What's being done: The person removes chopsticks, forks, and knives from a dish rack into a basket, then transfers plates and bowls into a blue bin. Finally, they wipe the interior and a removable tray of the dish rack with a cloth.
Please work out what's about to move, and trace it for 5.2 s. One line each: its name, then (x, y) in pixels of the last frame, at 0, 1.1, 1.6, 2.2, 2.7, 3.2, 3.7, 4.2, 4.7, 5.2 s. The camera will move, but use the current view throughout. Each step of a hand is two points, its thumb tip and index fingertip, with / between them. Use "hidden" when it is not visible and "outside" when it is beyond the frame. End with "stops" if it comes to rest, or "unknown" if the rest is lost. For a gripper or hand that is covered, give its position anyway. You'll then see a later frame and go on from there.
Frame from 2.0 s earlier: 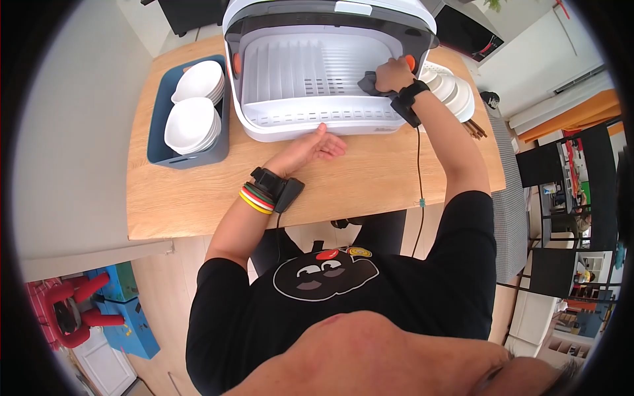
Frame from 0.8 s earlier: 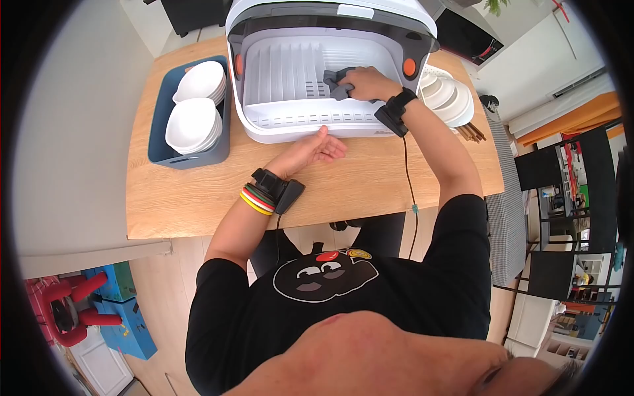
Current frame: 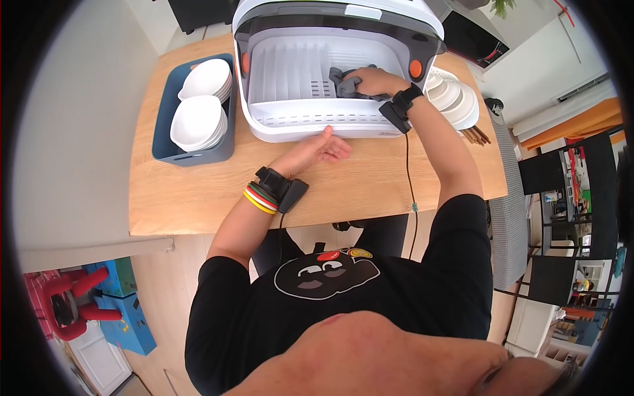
dark gray cloth: (346, 84) (377, 86) (362, 83) (345, 82) (345, 83) (365, 83) (377, 84) (375, 83) (354, 80) (345, 81)
right hand: (359, 88)/(343, 84) (387, 86)/(390, 85) (375, 89)/(374, 87) (356, 88)/(340, 80) (354, 88)/(340, 83) (380, 87)/(370, 84) (386, 87)/(391, 84) (384, 83)/(387, 81) (367, 85)/(366, 81) (350, 83)/(341, 77)

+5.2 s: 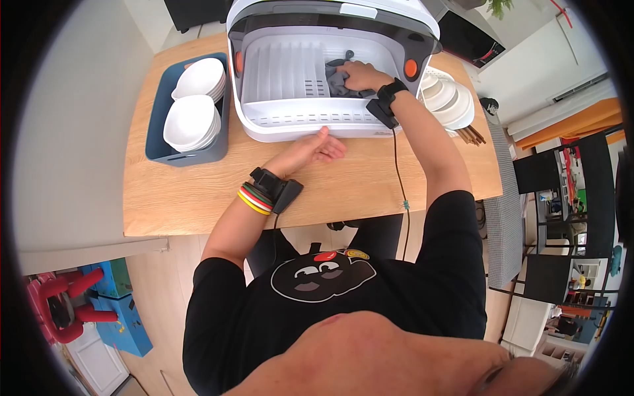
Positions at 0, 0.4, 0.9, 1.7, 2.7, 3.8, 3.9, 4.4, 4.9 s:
dark gray cloth: (340, 80) (341, 80) (360, 82) (370, 80) (341, 79) (357, 80) (361, 81) (369, 79) (368, 78)
right hand: (345, 83)/(336, 77) (349, 84)/(334, 76) (372, 82)/(362, 76) (378, 82)/(381, 79) (348, 79)/(337, 72) (366, 78)/(354, 72) (370, 78)/(360, 74) (381, 79)/(382, 78) (378, 75)/(379, 73)

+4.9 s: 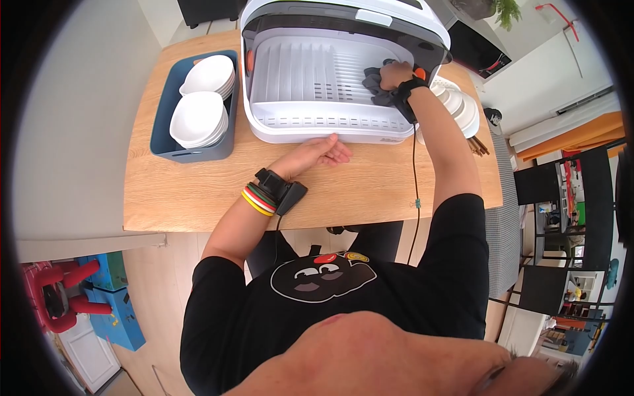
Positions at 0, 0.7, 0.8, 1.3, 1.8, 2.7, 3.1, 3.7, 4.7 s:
dark gray cloth: (376, 84) (353, 81) (349, 81) (349, 81) (352, 82) (377, 83) (374, 82) (360, 80) (348, 78)
right hand: (386, 82)/(387, 79) (363, 81)/(355, 77) (358, 80)/(350, 76) (355, 79)/(343, 76) (363, 80)/(346, 71) (387, 83)/(387, 81) (385, 80)/(385, 79) (370, 80)/(370, 76) (354, 79)/(344, 73)

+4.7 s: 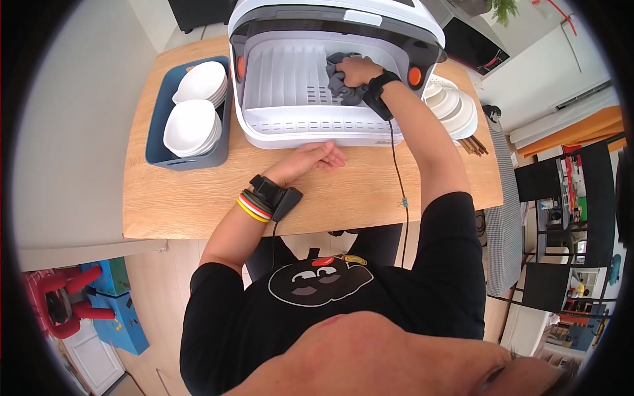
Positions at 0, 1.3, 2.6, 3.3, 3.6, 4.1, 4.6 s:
dark gray cloth: (342, 80) (371, 80) (341, 77) (353, 75) (365, 76) (368, 76) (361, 74)
right hand: (348, 81)/(338, 75) (381, 82)/(382, 79) (346, 74)/(333, 60) (367, 81)/(360, 70) (379, 83)/(377, 77) (378, 79)/(378, 75) (371, 76)/(371, 72)

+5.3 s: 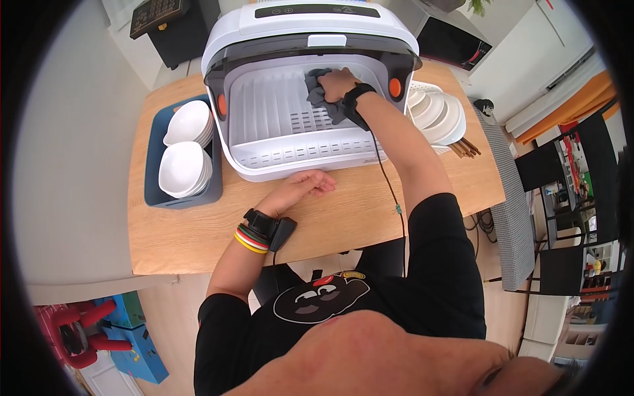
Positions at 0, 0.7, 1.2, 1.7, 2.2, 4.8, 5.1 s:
dark gray cloth: (321, 94) (322, 93) (346, 92) (337, 82) (315, 74) (303, 88) (306, 98)
right hand: (330, 94)/(326, 89) (334, 96)/(319, 88) (359, 98)/(359, 95) (346, 75)/(350, 75) (319, 66)/(326, 69) (315, 89)/(308, 91) (322, 102)/(310, 104)

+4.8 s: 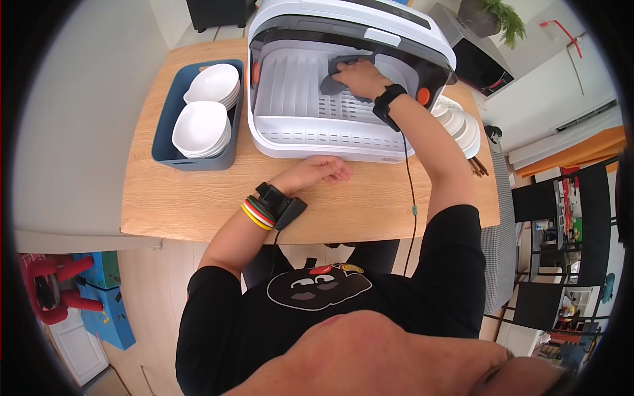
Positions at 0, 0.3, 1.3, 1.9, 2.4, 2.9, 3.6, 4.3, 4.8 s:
dark gray cloth: (337, 76) (339, 86) (347, 104) (363, 83) (342, 70) (341, 76) (355, 75) (347, 89) (342, 96)
right hand: (349, 80)/(340, 80) (353, 93)/(341, 93) (351, 121)/(342, 103) (352, 61)/(367, 53) (330, 56)/(328, 54) (331, 67)/(331, 66) (334, 88)/(329, 81) (337, 111)/(330, 110) (334, 117)/(326, 118)

